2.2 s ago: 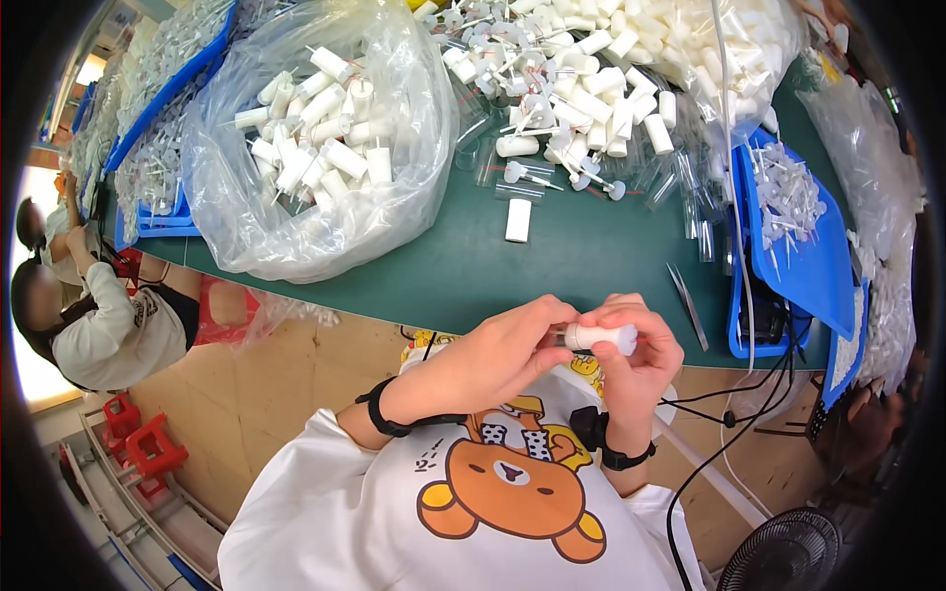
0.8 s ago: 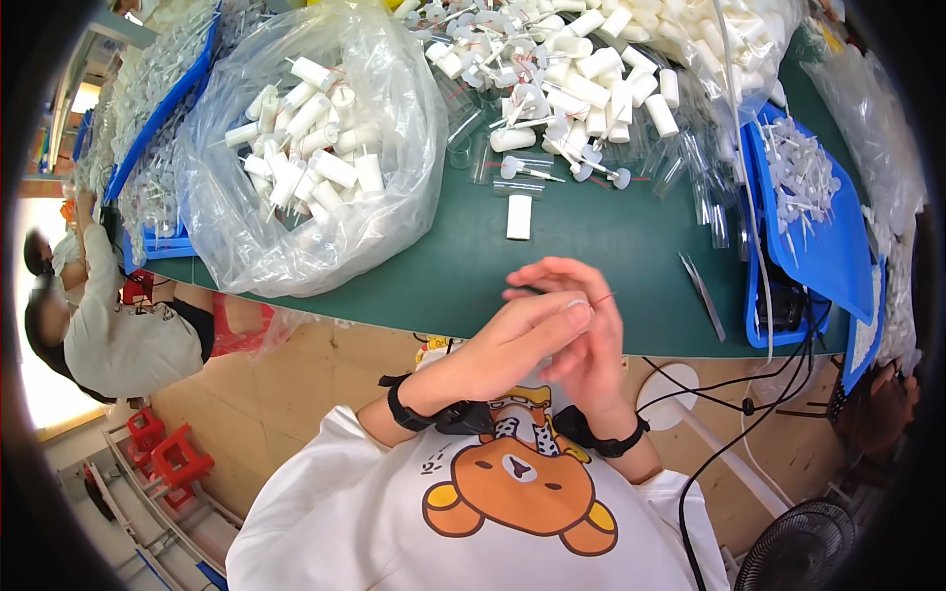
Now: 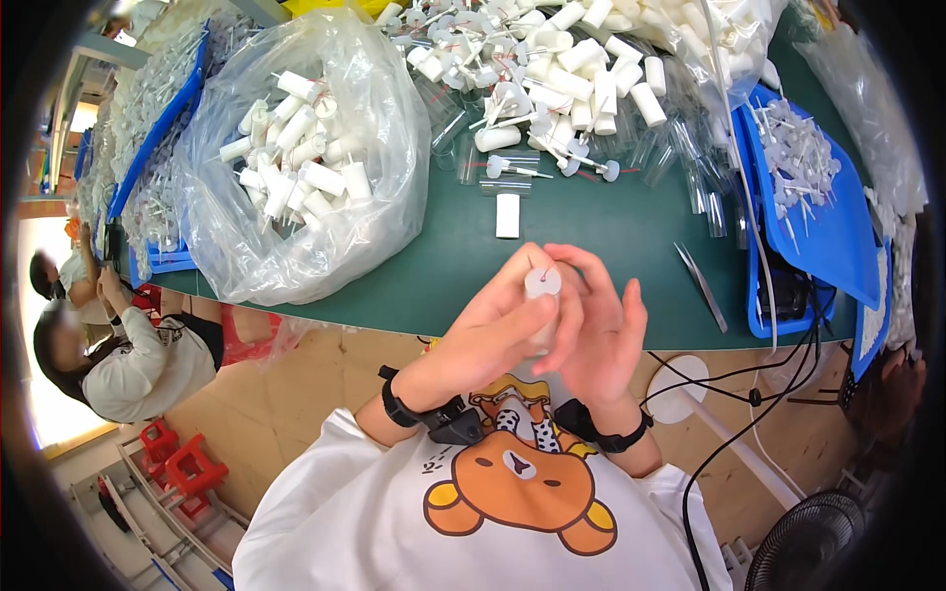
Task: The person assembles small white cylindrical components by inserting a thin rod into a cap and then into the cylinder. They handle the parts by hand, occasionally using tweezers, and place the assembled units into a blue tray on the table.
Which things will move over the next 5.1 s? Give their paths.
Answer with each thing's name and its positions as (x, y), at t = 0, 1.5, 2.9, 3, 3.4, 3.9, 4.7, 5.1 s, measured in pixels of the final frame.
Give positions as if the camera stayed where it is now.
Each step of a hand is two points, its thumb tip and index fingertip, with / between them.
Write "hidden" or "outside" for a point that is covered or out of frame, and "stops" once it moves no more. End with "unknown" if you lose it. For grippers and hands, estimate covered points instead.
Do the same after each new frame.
white cylinder assembly with cap and wires: (541, 303) (529, 294) (563, 337) (562, 335) (536, 312) (544, 313) (558, 333) (560, 336)
left hand: (553, 303)/(575, 293) (519, 255)/(549, 285) (555, 310)/(571, 363) (553, 297)/(572, 353) (541, 282)/(541, 326) (533, 272)/(565, 325) (568, 314)/(574, 353) (565, 306)/(576, 346)
right hand: (637, 275)/(545, 249) (582, 270)/(507, 267) (557, 343)/(542, 304) (551, 334)/(542, 293) (616, 297)/(540, 269) (597, 291)/(533, 279) (547, 328)/(523, 344) (562, 323)/(528, 323)

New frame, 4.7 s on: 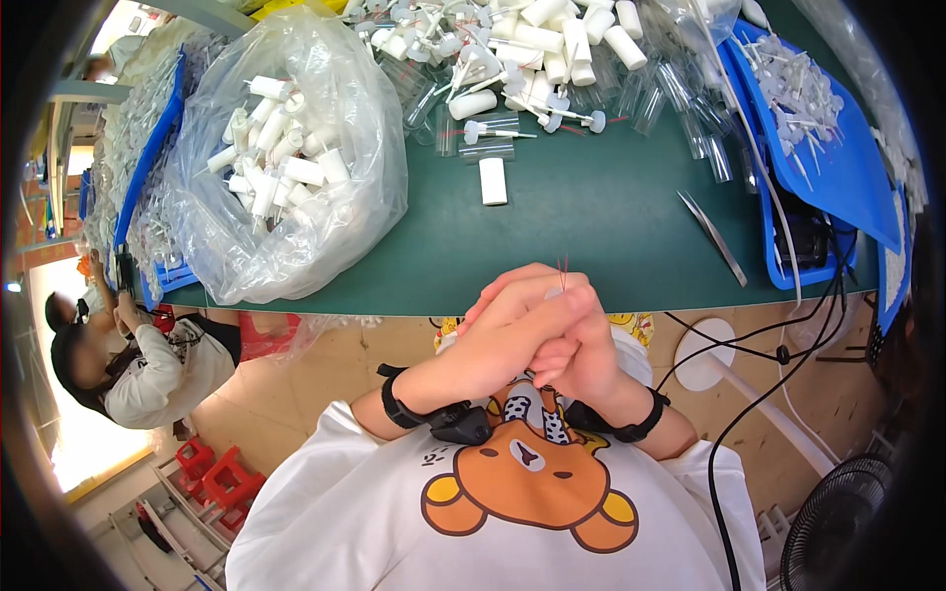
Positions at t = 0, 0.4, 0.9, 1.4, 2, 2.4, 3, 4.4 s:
white cylinder assembly with cap and wires: (559, 300) (560, 302) (562, 305) (282, 171) hidden hidden hidden hidden
white cylinder: (492, 182) (492, 182) (492, 182) (492, 182) (496, 244) (463, 258) (471, 238) (560, 292)
grey cap with thin rod and wires: (480, 133) (480, 133) (480, 133) (480, 133) (480, 133) (501, 152) (546, 199) (573, 263)
left hand: (564, 277)/(577, 319) (562, 269)/(579, 312) (556, 254)/(576, 306) (196, 246)/(292, 149) (495, 245)/(484, 200) (491, 253)/(478, 243) (484, 251)/(472, 188) (553, 293)/(552, 270)
right hand: (547, 295)/(524, 316) (561, 288)/(527, 293) (587, 271)/(517, 264) (519, 284)/(505, 258) (498, 310)/(491, 261) (494, 161)/(492, 139) (555, 216)/(556, 159) (544, 280)/(583, 248)

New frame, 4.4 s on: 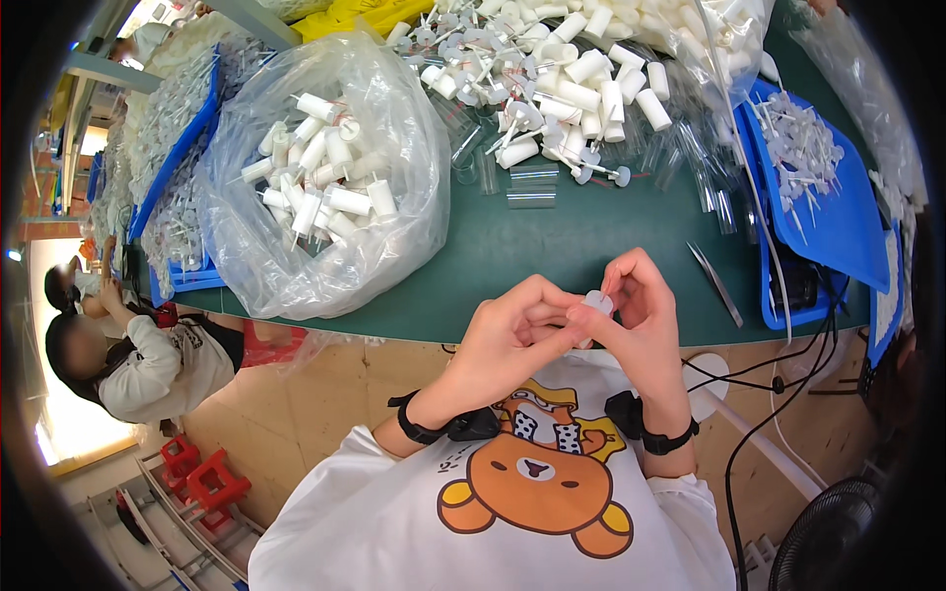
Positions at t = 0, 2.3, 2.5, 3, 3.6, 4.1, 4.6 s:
white cylinder: (581, 328) (622, 277) (611, 274) (588, 282) (580, 290) (576, 286) (561, 293)
grey cap with thin rod and wires: (597, 304) (657, 273) (646, 269) (614, 281) (602, 289) (598, 282) (566, 290)
clear tube: (531, 199) (545, 257) (555, 271) (574, 281) (568, 289) (568, 287) hidden
left hand: (576, 329)/(576, 308) (557, 266)/(560, 235) (565, 286)/(572, 253) (583, 300)/(587, 266) (579, 306)/(585, 277) (578, 307)/(583, 279) (576, 312)/(572, 281)
right hand: (570, 317)/(604, 291) (624, 287)/(635, 261) (616, 278)/(625, 251) (586, 290)/(601, 266) (575, 296)/(584, 276) (586, 302)/(594, 264) (558, 306)/(567, 275)

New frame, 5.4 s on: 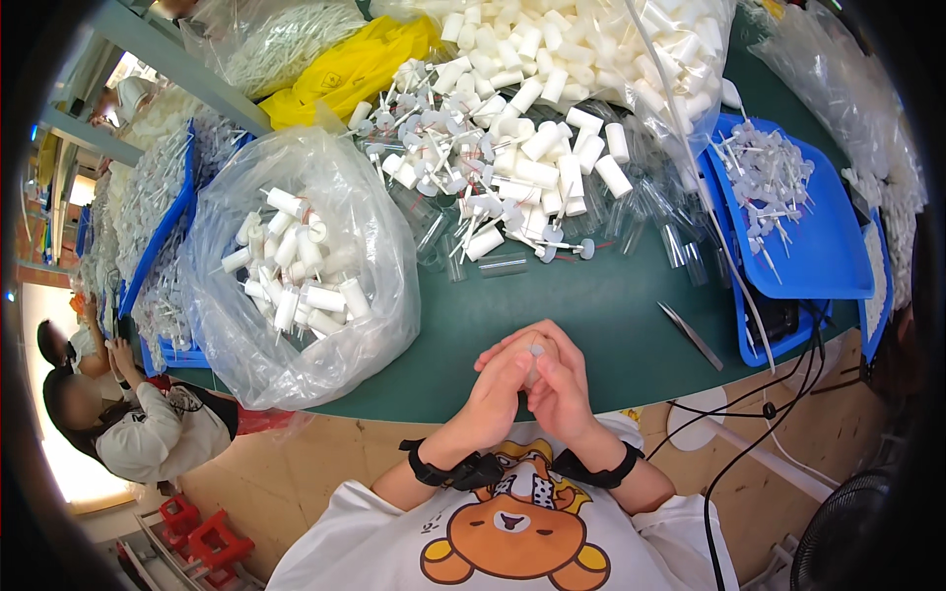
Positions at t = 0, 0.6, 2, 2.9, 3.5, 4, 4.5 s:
white cylinder: (534, 359) (532, 362) (521, 362) (533, 378) (530, 379) (480, 403) (488, 412)
grey cap with thin rod and wires: (535, 350) (533, 346) (522, 345) (527, 353) (531, 358) (478, 379) (488, 394)
clear tube: hidden (532, 366) (521, 365) (533, 381) (530, 384) (480, 408) (488, 416)
left hand: (513, 349)/(535, 373) (526, 348)/(543, 366) (520, 337)/(538, 363) (530, 346)/(549, 371) (499, 334)/(556, 369) (470, 386)/(500, 391) (468, 388)/(510, 420)
right hand: (541, 353)/(508, 344) (570, 339)/(515, 326) (549, 327)/(524, 358) (537, 353)/(504, 348) (581, 314)/(510, 331) (556, 322)/(516, 344) (540, 328)/(510, 345)

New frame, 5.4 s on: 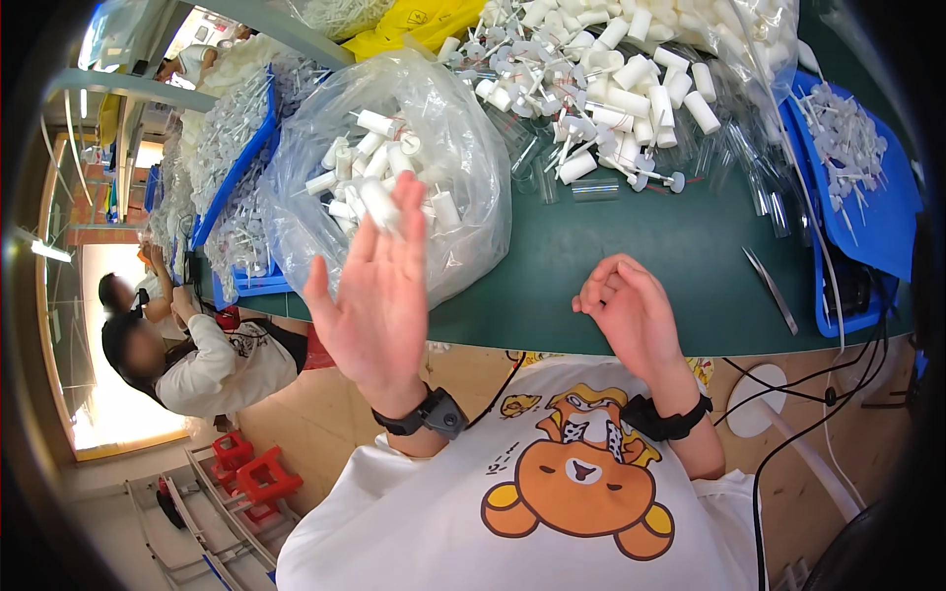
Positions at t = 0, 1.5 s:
clear tube: (545, 185) (558, 224)
left hand: (317, 251)/(390, 186) (561, 243)/(548, 241)
right hand: (625, 264)/(601, 278) (628, 255)/(600, 233)

